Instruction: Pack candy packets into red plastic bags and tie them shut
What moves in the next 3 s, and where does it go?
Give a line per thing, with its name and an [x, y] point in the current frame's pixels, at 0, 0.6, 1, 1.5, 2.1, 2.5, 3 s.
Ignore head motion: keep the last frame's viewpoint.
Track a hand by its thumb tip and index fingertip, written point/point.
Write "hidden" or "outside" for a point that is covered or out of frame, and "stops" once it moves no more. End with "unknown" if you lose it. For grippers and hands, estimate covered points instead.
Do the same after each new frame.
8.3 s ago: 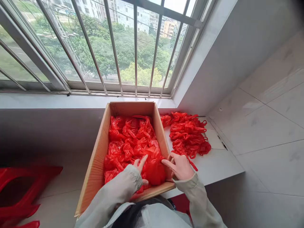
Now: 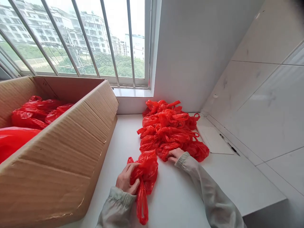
red plastic bag with candy packets: [145, 174] [168, 186] [173, 170] [173, 170] [158, 178] [158, 170] [163, 165]
pile of tied red plastic bags: [171, 130] [168, 128] [163, 124] [163, 119] [161, 123] [163, 125] [163, 125]
left hand: [134, 177]/[141, 165] [150, 190]/[162, 179] [159, 144]/[172, 134] [154, 136]/[163, 129] [161, 175]/[162, 167] [157, 158]/[157, 158] [143, 158]/[141, 159]
right hand: [169, 158]/[165, 158] [188, 155]/[194, 140] [171, 144]/[178, 130] [171, 137]/[180, 124] [180, 152]/[175, 149] [165, 160]/[164, 158] [178, 160]/[177, 154]

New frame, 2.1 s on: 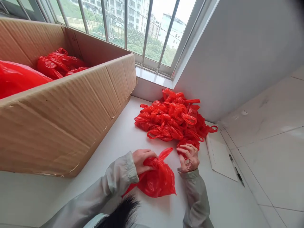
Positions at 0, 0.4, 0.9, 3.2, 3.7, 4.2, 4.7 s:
red plastic bag with candy packets: [156, 177] [159, 169] [170, 169] [182, 172] [178, 162] [185, 151] [169, 156]
left hand: [155, 170]/[158, 162] [157, 152]/[156, 152] [144, 147]/[141, 147] [147, 148]/[146, 150] [146, 147]/[145, 135] [142, 142]/[143, 121] [163, 163]/[175, 159]
right hand: [182, 155]/[177, 150] [163, 157]/[163, 154] [178, 164]/[178, 157] [229, 173]/[235, 168] [169, 167]/[167, 168] [167, 178]/[173, 154] [170, 167]/[168, 152]

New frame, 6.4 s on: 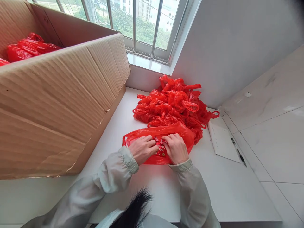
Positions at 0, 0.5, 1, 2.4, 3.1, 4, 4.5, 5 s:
red plastic bag with candy packets: [158, 144] [152, 144] stops
small candy packet with white label: [148, 150] [148, 150] [148, 150] [148, 150] [148, 150] [151, 150] [155, 145] [153, 145]
left hand: [153, 147]/[150, 151] [143, 151]/[140, 141] [144, 142]/[142, 141] [148, 139]/[147, 138] [146, 137]/[146, 128] [150, 157]/[148, 148] [151, 153]/[149, 143] [150, 144]/[150, 144]
right hand: [163, 142]/[161, 140] [158, 140]/[156, 141] [152, 138]/[153, 134] [154, 139]/[154, 139] [156, 138]/[155, 130] [154, 147]/[155, 147] [160, 142]/[162, 143] [157, 144]/[162, 145]

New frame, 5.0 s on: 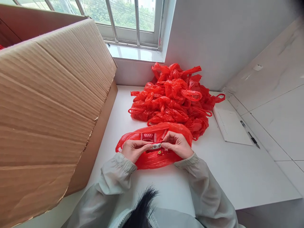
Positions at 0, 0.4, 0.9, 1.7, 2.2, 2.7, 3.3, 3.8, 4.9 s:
small candy packet with white label: [156, 146] [152, 147] [154, 144] [154, 144] [148, 146] [149, 148] [150, 150] stops
red candy packet with white lettering: [163, 151] [163, 151] [163, 151] [163, 151] [166, 145] [166, 142] [161, 142] [164, 148] [165, 150]
left hand: [152, 146]/[153, 144] [157, 146]/[156, 145] [156, 149]/[154, 145] [152, 145]/[152, 144] [139, 150]/[147, 149] [145, 149]/[152, 152] [160, 150]/[152, 143] [149, 144]/[150, 143] [168, 140]/[161, 137]
right hand: [160, 144]/[165, 144] [158, 145]/[163, 144] [160, 142]/[165, 142] [157, 144]/[158, 143] [166, 150]/[162, 138] [165, 146]/[162, 140] [163, 137]/[166, 138] [165, 141]/[165, 142] [165, 141]/[163, 132]

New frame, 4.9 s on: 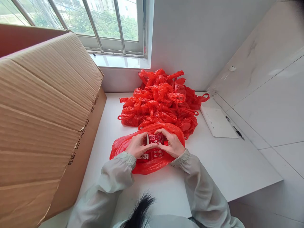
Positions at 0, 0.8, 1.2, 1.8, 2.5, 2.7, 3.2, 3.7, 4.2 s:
red candy packet with gold print: hidden hidden hidden hidden hidden hidden [165, 140] [167, 147] [161, 143]
left hand: [159, 143]/[153, 141] [157, 142]/[155, 140] [156, 139]/[154, 143] [160, 134]/[156, 138] [156, 140]/[155, 140] [154, 139]/[155, 142] [160, 150]/[159, 149] [169, 156]/[165, 142] [165, 146]/[162, 145]
right hand: [157, 145]/[154, 136] [156, 144]/[158, 139] [158, 135]/[161, 137] [161, 133]/[163, 136] [166, 140]/[164, 136] [171, 149]/[167, 145] [168, 143]/[168, 142] [165, 133]/[167, 138] [162, 140]/[164, 143]

